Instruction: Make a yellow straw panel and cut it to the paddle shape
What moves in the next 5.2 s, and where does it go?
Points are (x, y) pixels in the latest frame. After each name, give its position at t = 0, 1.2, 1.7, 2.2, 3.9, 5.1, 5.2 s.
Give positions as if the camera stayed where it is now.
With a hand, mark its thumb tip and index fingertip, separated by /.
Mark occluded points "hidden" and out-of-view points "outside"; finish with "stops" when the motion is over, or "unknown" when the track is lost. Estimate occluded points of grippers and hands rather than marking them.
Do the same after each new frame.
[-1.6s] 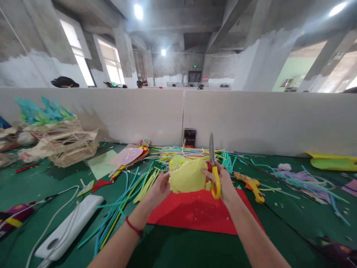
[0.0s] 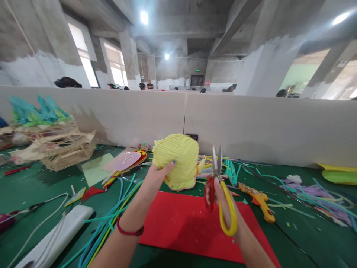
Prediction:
yellow straw panel: (177, 160) (189, 168) (188, 167) (190, 169) (194, 173) stops
scissors with yellow and red handles: (220, 188) (217, 214) (217, 214) (217, 213) (220, 212) stops
left hand: (177, 163)/(176, 155) (192, 170)/(189, 165) (192, 169)/(189, 163) (193, 170)/(190, 166) (198, 174)/(195, 168) stops
right hand: (213, 181)/(207, 185) (208, 207)/(202, 201) unknown

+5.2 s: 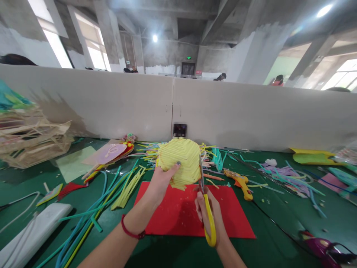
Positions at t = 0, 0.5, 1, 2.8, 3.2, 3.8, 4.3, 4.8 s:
yellow straw panel: (180, 161) (180, 163) (189, 189) (168, 148) (158, 145) (173, 152) (174, 154) (170, 157)
scissors with yellow and red handles: (205, 197) (206, 195) hidden (208, 165) (193, 185) (200, 186) (197, 190) (192, 193)
left hand: (183, 163)/(180, 156) (182, 163)/(179, 156) (189, 190)/(193, 182) (170, 148)/(162, 143) (167, 149)/(159, 140) (182, 157)/(173, 149) (181, 158)/(173, 152) (177, 161)/(169, 155)

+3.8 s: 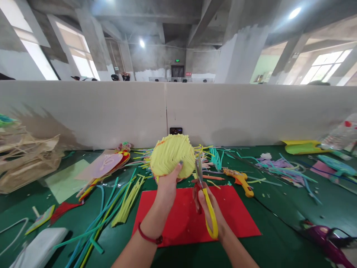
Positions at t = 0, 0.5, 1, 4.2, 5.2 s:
scissors with yellow and red handles: (203, 191) (201, 194) (196, 198) (201, 193) (200, 193)
left hand: (182, 163)/(172, 155) (181, 164)/(172, 158) (178, 167)/(168, 161) (186, 166)/(177, 158) (184, 165)/(176, 157)
right hand: (197, 191)/(192, 183) (195, 192)/(190, 186) (190, 196)/(184, 193) (195, 190)/(191, 187) (192, 191)/(191, 189)

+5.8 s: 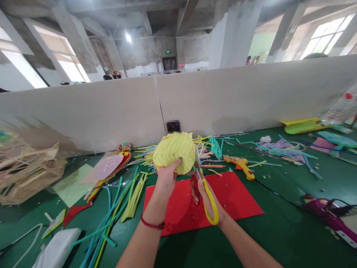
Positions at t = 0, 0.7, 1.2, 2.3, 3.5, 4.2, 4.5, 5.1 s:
left hand: (181, 159)/(174, 149) (184, 160)/(176, 152) (183, 159)/(175, 151) (186, 162)/(178, 152) (186, 162)/(179, 153) stops

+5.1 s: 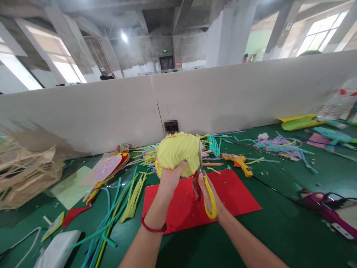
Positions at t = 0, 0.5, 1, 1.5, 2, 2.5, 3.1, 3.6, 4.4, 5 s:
left hand: (186, 161)/(178, 152) (187, 161)/(179, 152) (189, 163)/(180, 151) (191, 164)/(183, 152) (183, 159)/(176, 151) (182, 160)/(176, 153) (186, 162)/(179, 152) (187, 163)/(180, 152) (185, 162)/(179, 152) (180, 157)/(171, 148)

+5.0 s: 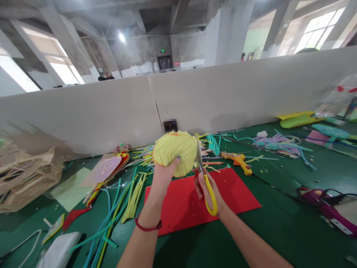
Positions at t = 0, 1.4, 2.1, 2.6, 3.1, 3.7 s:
left hand: (180, 157)/(171, 148) (182, 158)/(176, 150) (177, 157)/(174, 153) (176, 159)/(173, 154) (176, 160)/(173, 154) (171, 155)/(170, 153)

